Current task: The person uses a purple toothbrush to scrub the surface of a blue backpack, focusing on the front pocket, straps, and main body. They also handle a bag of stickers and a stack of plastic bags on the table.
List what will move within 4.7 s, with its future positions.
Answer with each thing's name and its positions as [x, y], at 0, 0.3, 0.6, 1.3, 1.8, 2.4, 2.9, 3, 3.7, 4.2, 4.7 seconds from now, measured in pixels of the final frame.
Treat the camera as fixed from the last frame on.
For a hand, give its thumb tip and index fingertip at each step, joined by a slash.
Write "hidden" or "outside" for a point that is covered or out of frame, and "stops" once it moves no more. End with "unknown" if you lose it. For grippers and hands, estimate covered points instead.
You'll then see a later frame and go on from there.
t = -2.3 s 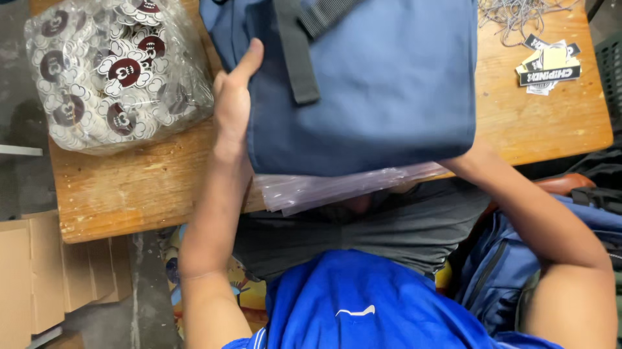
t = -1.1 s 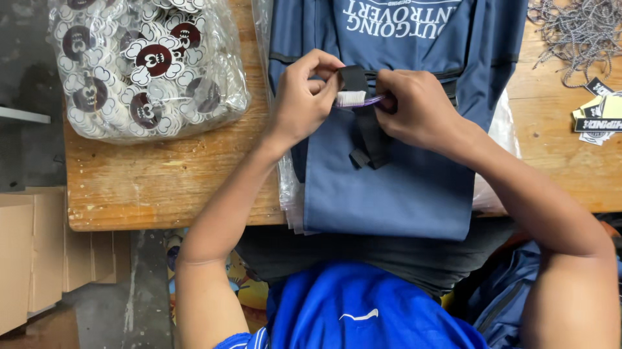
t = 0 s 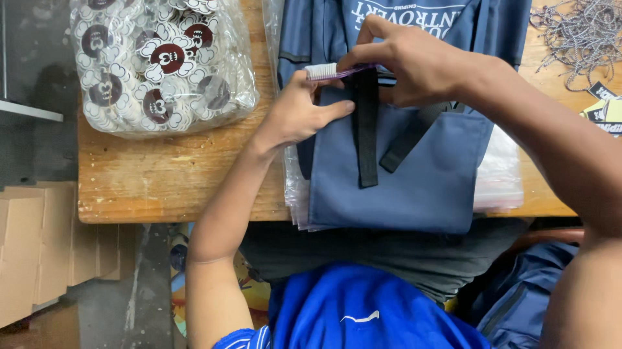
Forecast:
blue backpack: [400, 82] [400, 84] [401, 83] [401, 88] [404, 96] [401, 83] [396, 88] [395, 81] [395, 88] [399, 86] [398, 83]
purple toothbrush: [358, 68] [355, 81] [349, 86] [346, 90] [372, 78] [480, 72] [465, 105] [468, 91] [461, 101] [473, 101] [485, 135]
left hand: [355, 103]/[344, 89] [353, 106]/[324, 106] [350, 103]/[328, 106] [351, 110]/[329, 110] [358, 127]/[365, 119] [353, 179]/[372, 173] [401, 110]/[420, 86] [423, 95]/[444, 78] [455, 108]/[445, 76] [450, 95]/[430, 66] [449, 59]/[426, 52]
right hand: [380, 89]/[343, 68] [390, 90]/[347, 83] [393, 93]/[343, 84] [377, 81]/[345, 82] [391, 50]/[360, 46] [472, 77]/[475, 70] [444, 124]/[465, 119] [432, 118]/[467, 118] [446, 110]/[466, 122] [441, 115]/[470, 120] [444, 149]/[482, 166]

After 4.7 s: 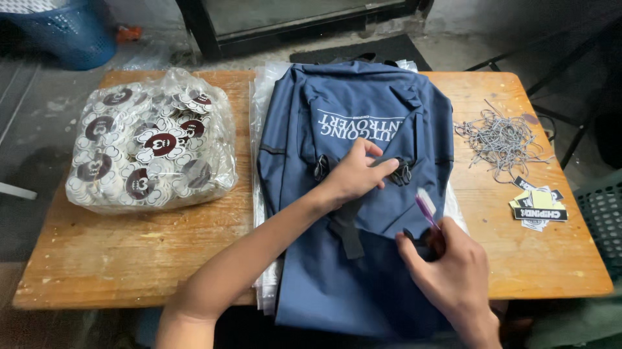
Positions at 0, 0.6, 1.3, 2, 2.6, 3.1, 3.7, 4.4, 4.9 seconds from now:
purple toothbrush: [434, 224] [443, 272] [369, 187] [364, 106] [345, 85] [390, 173] [365, 228] [296, 247] [375, 210]
left hand: [396, 162]/[379, 157] [342, 280]/[351, 258] [329, 185]/[317, 143] [327, 183]/[310, 160] [328, 183]/[311, 159] [317, 175]/[312, 163] [314, 171]/[309, 164] [314, 153]/[305, 168] [320, 176]/[309, 147]
right hand: [402, 236]/[437, 252] [419, 299]/[429, 303] [383, 190]/[381, 188] [371, 108]/[367, 107] [348, 95]/[348, 88] [408, 174]/[407, 174] [384, 239]/[376, 232] [321, 249]/[303, 246] [391, 221]/[383, 214]

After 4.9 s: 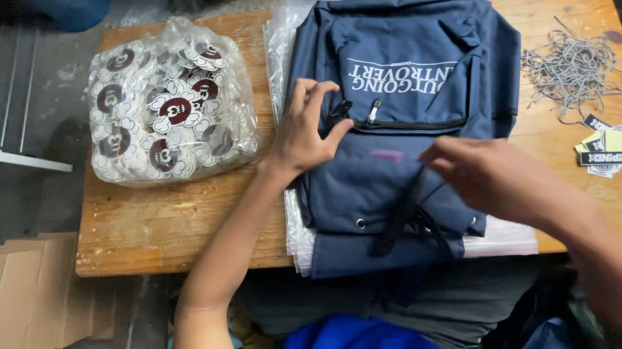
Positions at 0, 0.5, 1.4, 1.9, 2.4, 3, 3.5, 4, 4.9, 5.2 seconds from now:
purple toothbrush: [416, 160] [478, 196] [497, 167] [467, 193] [456, 120] [448, 117] [441, 108] [444, 76] [389, 103] [394, 89]
left hand: [351, 124]/[336, 91] [435, 161]/[474, 145] [419, 65]/[409, 83] [427, 75]/[412, 83] [360, 158]/[371, 113] [357, 113]/[358, 111] [353, 104]/[354, 107] [350, 101]/[346, 105] [342, 117]/[348, 106] [358, 149]/[349, 107]
right hand: [435, 171]/[425, 164] [490, 206]/[490, 203] [514, 179]/[518, 181] [484, 203]/[486, 201] [462, 132]/[459, 113] [464, 137]/[458, 114] [444, 121]/[457, 111] [445, 101]/[458, 76] [407, 102]/[409, 101] [401, 96]/[411, 101]

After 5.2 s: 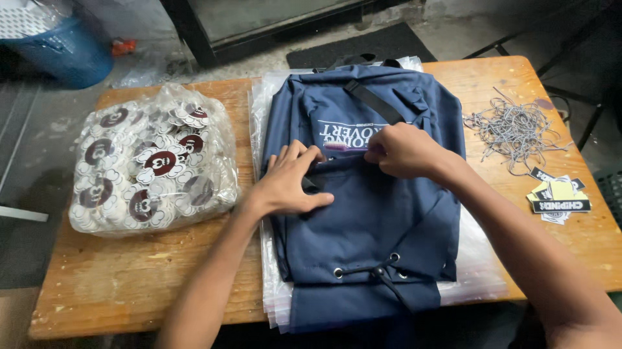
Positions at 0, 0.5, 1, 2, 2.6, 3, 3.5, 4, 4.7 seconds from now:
purple toothbrush: [362, 149] [353, 155] [419, 180] [488, 143] [431, 164] [430, 179] [416, 139] [379, 171] [428, 169]
left hand: [331, 202]/[322, 164] [321, 158]/[314, 163] [321, 156]/[315, 167] [322, 157]/[318, 168] stops
right hand: [368, 155]/[378, 159] [362, 162]/[361, 141] [434, 188]/[435, 186] [504, 154]/[514, 155] [424, 177]/[419, 177] [432, 194]/[425, 192] [419, 149]/[429, 150] [394, 174]/[390, 174] [439, 174]/[448, 172]

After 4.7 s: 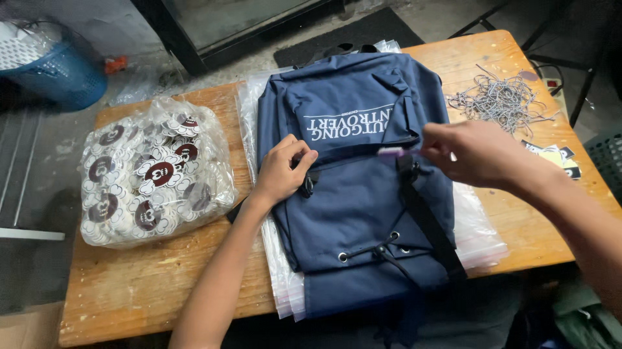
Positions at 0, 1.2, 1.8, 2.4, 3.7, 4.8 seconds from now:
purple toothbrush: [414, 151] [441, 113] [442, 112] [445, 70] [324, 124] [305, 118]
left hand: [314, 152]/[307, 163] [409, 127]/[399, 138] [411, 121]/[402, 131] [398, 127]/[393, 135] [293, 152]/[282, 153] [284, 160]/[273, 151]
right hand: [425, 154]/[433, 152] [440, 123]/[446, 115] [443, 123]/[448, 115] [444, 80]/[449, 75] [314, 141]/[334, 140] [308, 118]/[310, 116]

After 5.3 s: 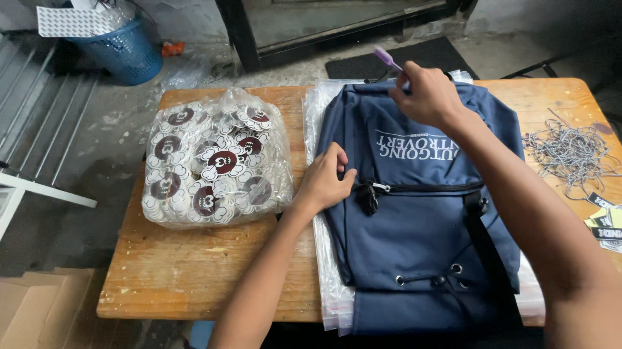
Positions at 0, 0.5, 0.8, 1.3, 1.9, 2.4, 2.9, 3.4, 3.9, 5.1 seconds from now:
purple toothbrush: [400, 71] [468, 105] [465, 110] [469, 112] [425, 100] [466, 120] [430, 120] [423, 107] [527, 100] [471, 137]
left hand: [352, 172]/[343, 164] [378, 121]/[371, 102] [375, 123]/[374, 107] [369, 115]/[370, 112] [364, 137]/[370, 119] [360, 139]/[367, 119] [361, 140]/[368, 119] [362, 139]/[369, 120] [362, 139]/[368, 119] [374, 168]/[379, 141]
right hand: [392, 91]/[401, 87] [463, 115]/[465, 97] [456, 118]/[462, 106] [464, 116]/[464, 115] [433, 111]/[427, 103] [469, 128]/[466, 125] [439, 129]/[435, 119] [431, 115]/[426, 107] [520, 113]/[526, 108] [479, 148]/[475, 137]

